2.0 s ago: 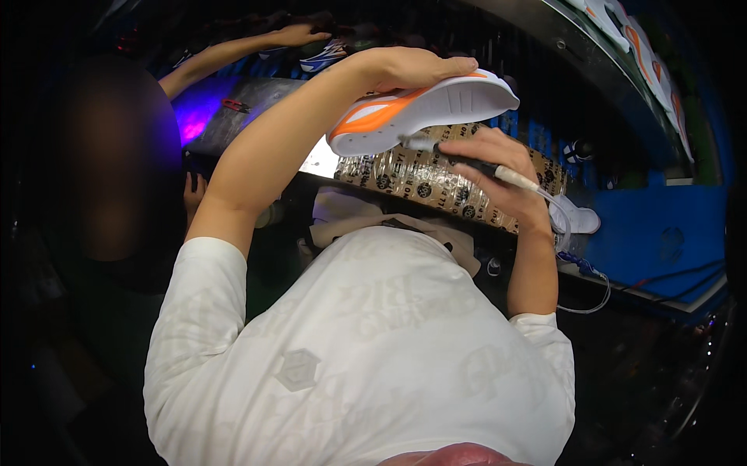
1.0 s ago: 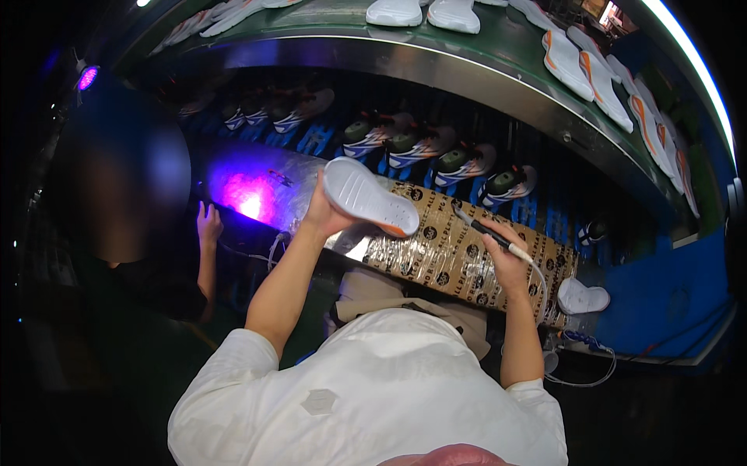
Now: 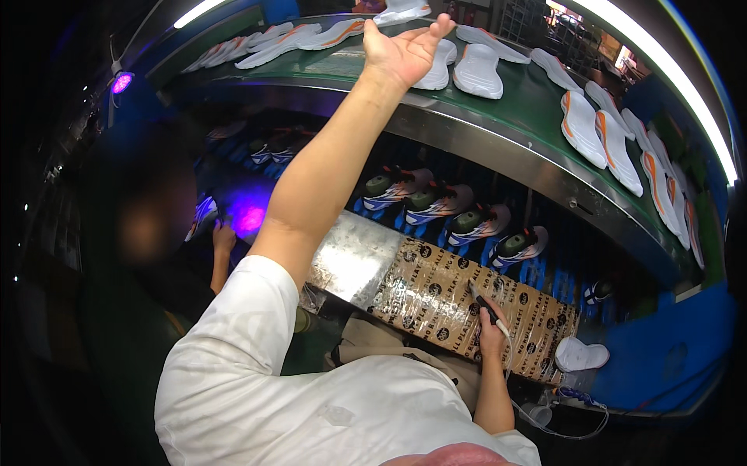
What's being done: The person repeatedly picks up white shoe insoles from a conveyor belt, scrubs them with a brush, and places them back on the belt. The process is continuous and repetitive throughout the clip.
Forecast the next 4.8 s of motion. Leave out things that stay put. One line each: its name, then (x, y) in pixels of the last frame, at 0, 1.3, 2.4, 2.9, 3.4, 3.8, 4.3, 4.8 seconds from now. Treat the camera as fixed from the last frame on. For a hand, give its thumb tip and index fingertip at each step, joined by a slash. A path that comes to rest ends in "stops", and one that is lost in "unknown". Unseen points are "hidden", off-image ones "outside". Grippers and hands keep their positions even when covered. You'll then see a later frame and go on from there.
black-handled brush with tube: (484, 306) (486, 316) (494, 301) (465, 266) (438, 294) (440, 307) (435, 338) (448, 335)
white and orange shoe sole: (403, 12) (406, 28) stops
white and orange shoe sole: (278, 45) (277, 51) (382, 305) (421, 298) (422, 292) (409, 266) (418, 243) (464, 262)
left hand: (412, 9)/(435, 18) (321, 53)/(302, 43) (365, 247)/(382, 247) (391, 254)/(440, 265) (396, 246)/(436, 248) (383, 218)/(437, 229) (403, 173)/(459, 199) (503, 213)/(500, 235)
right hand: (482, 310)/(485, 301) (482, 316)/(485, 308) (490, 300)/(490, 292) (454, 269)/(455, 255) (434, 295)/(429, 278) (425, 318)/(420, 299) (423, 344)/(415, 328) (440, 336)/(431, 319)

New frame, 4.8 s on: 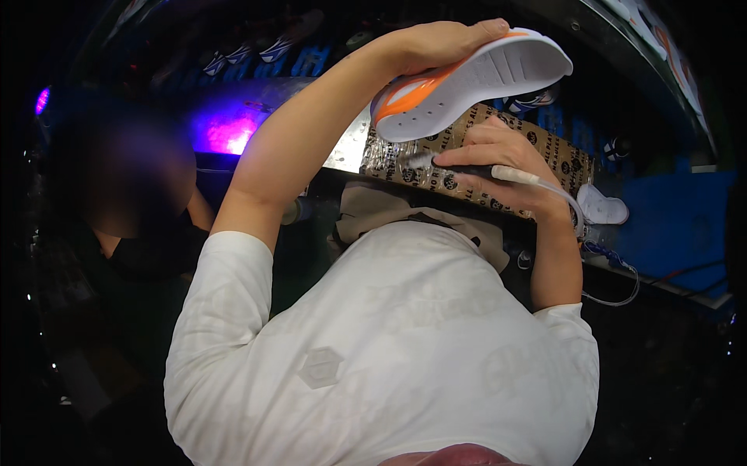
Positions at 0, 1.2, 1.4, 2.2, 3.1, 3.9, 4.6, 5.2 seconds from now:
black-handled brush with tube: (469, 169) (493, 123) (491, 136) (494, 149) (495, 158) (491, 153) (490, 151) (496, 144)
white and orange shoe sole: (469, 84) (407, 103) (387, 81) (398, 109) hidden hidden hidden hidden
white and orange shoe sole: outside outside outside outside outside outside outside (330, 67)
left hand: (506, 24)/(504, 58) (427, 41)/(435, 64) (353, 32)/(400, 44) (342, 92)/(411, 94) outside outside outside (297, 40)/(327, 28)
right hand: (458, 171)/(445, 150) (481, 148)/(471, 126) (480, 148)/(473, 125) (490, 150)/(491, 141) (489, 158)/(489, 148) (489, 157)/(489, 146) (485, 152)/(485, 142) (491, 143)/(492, 134)

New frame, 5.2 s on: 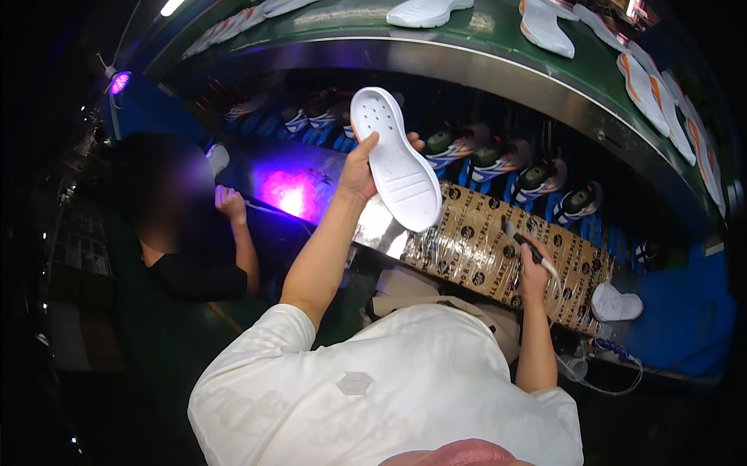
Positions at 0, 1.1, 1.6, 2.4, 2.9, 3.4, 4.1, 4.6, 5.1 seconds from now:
black-handled brush with tube: (526, 246) (494, 189) (465, 230) (460, 255) (474, 246) (485, 243) (498, 254) (529, 226) (522, 246)
white and orange shoe sole: (394, 160) (453, 228) (443, 213) (442, 149) (480, 184) (455, 204) (421, 211) (407, 204) (386, 229)
left hand: (371, 131)/(397, 122) (423, 177)/(467, 182) (410, 163)/(459, 169) (405, 93)/(468, 110) (516, 134)/(521, 145) (509, 167)/(497, 168) (459, 171)/(460, 183) (410, 167)/(438, 176) (358, 225)/(397, 217)
right hand: (522, 245)/(524, 236) (479, 198)/(480, 180) (458, 234)/(454, 212) (454, 264)/(447, 247) (461, 261)/(452, 244) (473, 261)/(464, 241) (489, 258)/(480, 238) (522, 230)/(521, 213) (518, 242)/(520, 233)

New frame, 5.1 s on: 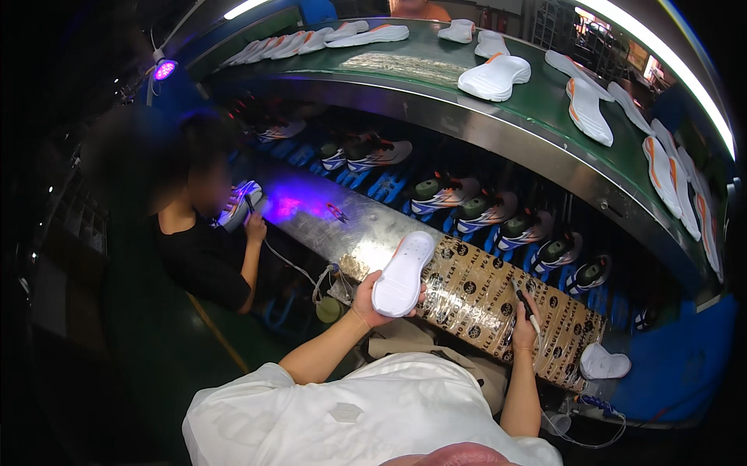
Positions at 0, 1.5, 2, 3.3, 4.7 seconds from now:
black-handled brush with tube: (524, 305) (520, 304) (513, 315) (530, 304) (471, 279)
white and orange shoe sole: (403, 274) (438, 51) stops
white and orange shoe sole: (368, 36) (368, 36) (350, 32) (389, 126) (451, 281)
left hand: (376, 265)/(413, 263) (413, 65)/(394, 47) (316, 49)/(317, 38) (388, 125)/(387, 117) (427, 234)/(468, 239)
right hand: (521, 302)/(524, 293) (516, 303)/(519, 292) (511, 318)/(514, 306) (526, 302)/(527, 295) (467, 282)/(464, 264)

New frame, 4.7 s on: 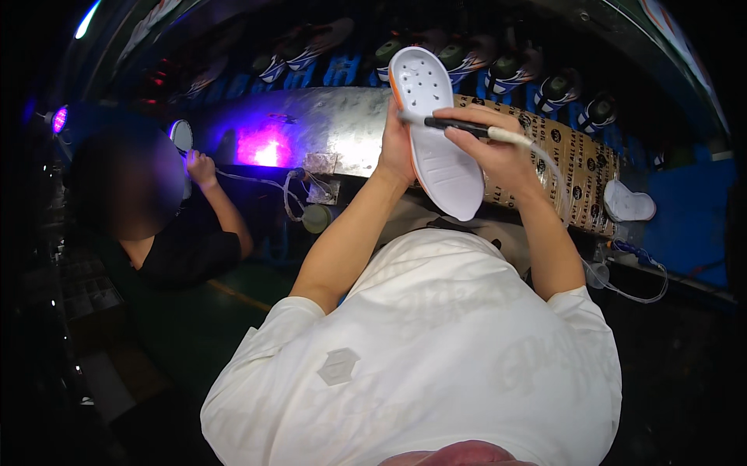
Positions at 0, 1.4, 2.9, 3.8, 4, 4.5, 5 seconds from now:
black-handled brush with tube: (458, 125) (461, 163) (492, 147) (519, 147) (519, 148) (516, 146) (515, 153)
white and orange shoe sole: (435, 135) (425, 53) (416, 115) (369, 150) (343, 68) outside outside
left hand: (390, 94)/(440, 85) outside (439, 64)/(447, 81) (331, 151)/(371, 132) (272, 69)/(340, 41) outside outside
right hand: (454, 128)/(442, 110) (451, 177)/(436, 154) (482, 159)/(468, 136) (514, 148)/(514, 136) (513, 145)/(512, 136) (512, 147)/(512, 136) (511, 155)/(511, 144)

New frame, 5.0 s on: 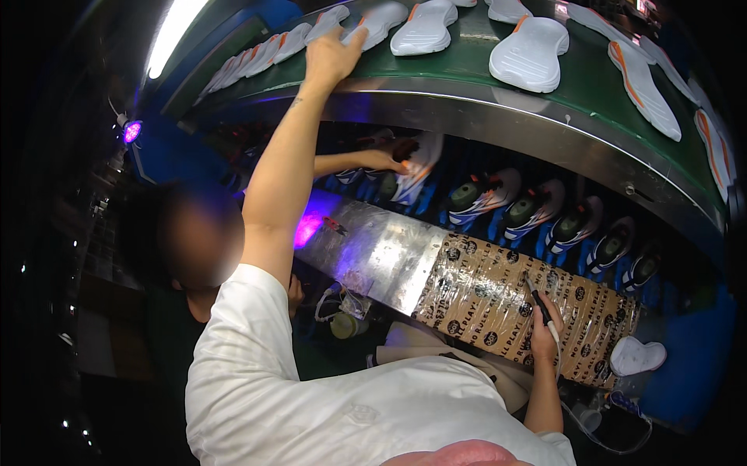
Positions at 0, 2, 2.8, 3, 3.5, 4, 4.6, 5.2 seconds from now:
black-handled brush with tube: (540, 306) (533, 296) (524, 297) (487, 285) (465, 301) (432, 342) (438, 362) (459, 349)
white and orange shoe sole: (328, 22) (293, 60) (423, 282) (441, 289) (443, 288) (415, 252) (415, 244) (465, 243)
left hand: (358, 32)/(341, 33) (273, 46)/(281, 32) (392, 245)/(433, 241) (403, 250)/(452, 252) (407, 241)/(451, 238) (375, 214)/(437, 224) (371, 157)/(447, 171) (496, 178)/(523, 197)
right hand: (536, 308)/(540, 296) (525, 297)/(529, 285) (520, 299)/(518, 287) (475, 287)/(473, 272) (454, 308)/(448, 288) (429, 343)/(417, 329) (431, 363)/(418, 351) (451, 357)/(435, 342)

